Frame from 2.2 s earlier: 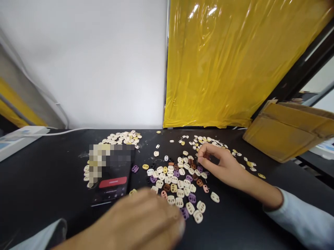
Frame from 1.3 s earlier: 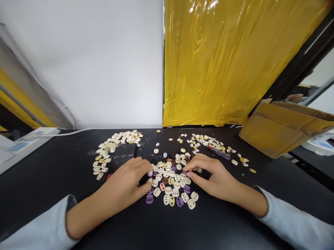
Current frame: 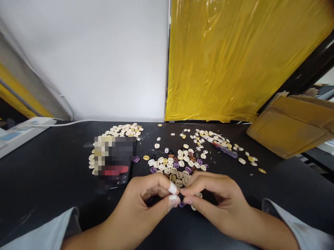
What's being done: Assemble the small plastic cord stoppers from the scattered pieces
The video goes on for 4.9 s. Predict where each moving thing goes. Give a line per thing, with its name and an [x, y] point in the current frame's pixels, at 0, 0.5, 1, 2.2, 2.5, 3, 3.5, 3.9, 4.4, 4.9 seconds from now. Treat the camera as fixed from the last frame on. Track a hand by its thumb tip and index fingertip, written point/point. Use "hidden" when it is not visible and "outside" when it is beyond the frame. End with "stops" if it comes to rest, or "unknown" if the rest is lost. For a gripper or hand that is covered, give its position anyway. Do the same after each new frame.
black cord stopper: hidden hidden hidden hidden [171, 171] [179, 180] [178, 179] [180, 183] [181, 188] hidden
left hand: [178, 198]/[175, 199] [180, 206]/[174, 208] [150, 157]/[159, 153] [159, 158]/[163, 162] [170, 166]/[173, 172] [180, 183]/[179, 181] [179, 184]/[175, 184] [182, 190]/[178, 185] [183, 196]/[180, 198] [168, 178]/[171, 184]
right hand: [186, 200]/[181, 199] [184, 206]/[182, 212] [198, 180]/[194, 186] [199, 149]/[195, 146] [189, 170]/[185, 169] [182, 186]/[183, 179] [185, 184]/[183, 181] [185, 186]/[184, 186] [184, 190]/[190, 194] [192, 148]/[185, 147]

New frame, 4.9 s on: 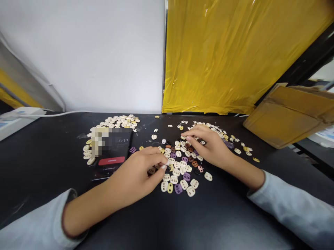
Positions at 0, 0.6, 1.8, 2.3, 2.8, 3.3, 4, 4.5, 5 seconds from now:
black cord stopper: hidden hidden [179, 145] [180, 149] [172, 144] [163, 141] [150, 132] [147, 134] [152, 135]
left hand: [164, 167]/[167, 172] [165, 144]/[172, 143] [180, 149]/[178, 139] [184, 151]/[177, 142] [173, 144]/[175, 141] [172, 145]/[170, 138] [156, 133]/[162, 127] [156, 135]/[160, 131] [160, 136]/[163, 133]
right hand: [188, 138]/[181, 138] [182, 141]/[178, 140] [182, 146]/[180, 145] [182, 152]/[183, 149] [207, 121]/[204, 126] [205, 124]/[204, 129] [203, 124]/[202, 128] [201, 126]/[202, 130] [201, 127]/[202, 132]

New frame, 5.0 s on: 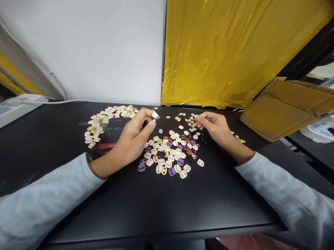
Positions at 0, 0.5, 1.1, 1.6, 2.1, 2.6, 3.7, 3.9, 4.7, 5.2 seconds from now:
black cord stopper: [148, 122] [147, 122] [154, 128] hidden hidden hidden hidden hidden hidden hidden
left hand: [155, 123]/[158, 120] [155, 123]/[155, 118] [160, 130]/[161, 128] [149, 133]/[158, 117] [155, 144]/[168, 129] [161, 142]/[163, 121] [155, 139]/[137, 148] [154, 138]/[136, 146] [154, 128]/[160, 147] [157, 138]/[166, 132]
right hand: [195, 117]/[197, 122] [195, 118]/[196, 123] [194, 120]/[195, 125] [192, 122]/[191, 112] [191, 124]/[196, 99] [202, 126]/[196, 111] [206, 126]/[208, 122] [203, 132]/[200, 131] [206, 128]/[202, 128] [198, 127]/[192, 117]

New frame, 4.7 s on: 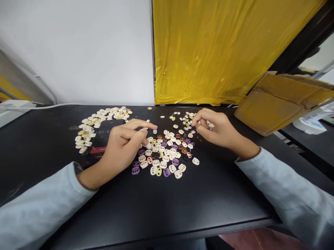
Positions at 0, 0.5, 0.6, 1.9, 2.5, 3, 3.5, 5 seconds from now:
small cream stopper insert: hidden hidden hidden hidden [209, 197] [181, 160] [174, 172] [159, 162]
left hand: [146, 130]/[152, 148] [150, 140]/[158, 133] [143, 144]/[154, 140] [164, 168]/[186, 170] [179, 222]/[210, 213] [168, 172]/[186, 169] [131, 159]/[135, 160] [158, 163]/[158, 164]
right hand: [199, 126]/[196, 127] [192, 126]/[186, 116] [189, 134]/[185, 131] [191, 124]/[192, 122] [215, 207]/[204, 200] [182, 162]/[173, 159] [173, 175]/[170, 172] [161, 165]/[161, 167]

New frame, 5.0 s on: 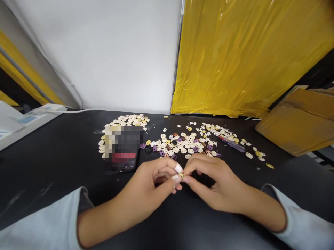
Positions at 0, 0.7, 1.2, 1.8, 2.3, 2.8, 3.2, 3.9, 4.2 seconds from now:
small purple and red screwdriver: [233, 144] [232, 140] [231, 137] [195, 178] [194, 186] [191, 185] [189, 182] [189, 190] [189, 184]
pale yellow cord stopper: [181, 176] [177, 177] [176, 177] [177, 171] [181, 178] [182, 178] [181, 174] [183, 185] [183, 179]
left hand: [183, 177]/[183, 178] [177, 176]/[178, 176] [180, 182]/[183, 180] [180, 175]/[180, 171] [184, 181]/[185, 180] [188, 183]/[186, 181] [186, 177]/[185, 180] [188, 192]/[188, 194] [189, 181]/[188, 186]
right hand: [186, 180]/[186, 182] [213, 137]/[212, 137] [222, 136]/[222, 138] [197, 179]/[200, 192] [194, 183]/[196, 201] [189, 181]/[194, 199] [189, 178]/[194, 199] [188, 187]/[191, 206] [188, 180]/[191, 197]

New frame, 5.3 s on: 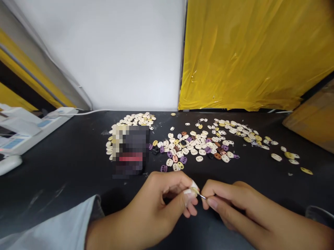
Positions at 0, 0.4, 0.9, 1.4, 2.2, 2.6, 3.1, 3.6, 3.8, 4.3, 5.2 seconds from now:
small purple and red screwdriver: [204, 197] [201, 201] [201, 191] [222, 183] [201, 182] [202, 185] [201, 182] [200, 186] [199, 185] [200, 185] [202, 182]
pale yellow cord stopper: [194, 190] [193, 198] [194, 189] [197, 185] [191, 177] [193, 180] [192, 177] [195, 182] stops
left hand: [199, 193]/[202, 204] [191, 201]/[197, 210] [200, 191]/[201, 201] [204, 189]/[202, 193] [196, 177]/[198, 179] [196, 183]/[204, 187] [194, 180]/[200, 185] [199, 186]/[205, 190] [204, 183]/[202, 184] [208, 183]/[205, 188] [199, 184]/[203, 192]
right hand: [211, 206]/[204, 209] [211, 215]/[206, 218] [203, 191]/[211, 211] [200, 184]/[202, 188] [204, 185]/[208, 196] [207, 188]/[205, 200] [206, 185]/[202, 196] [204, 188]/[205, 201] [202, 187]/[203, 201] [197, 185]/[208, 199] [204, 184]/[211, 198]

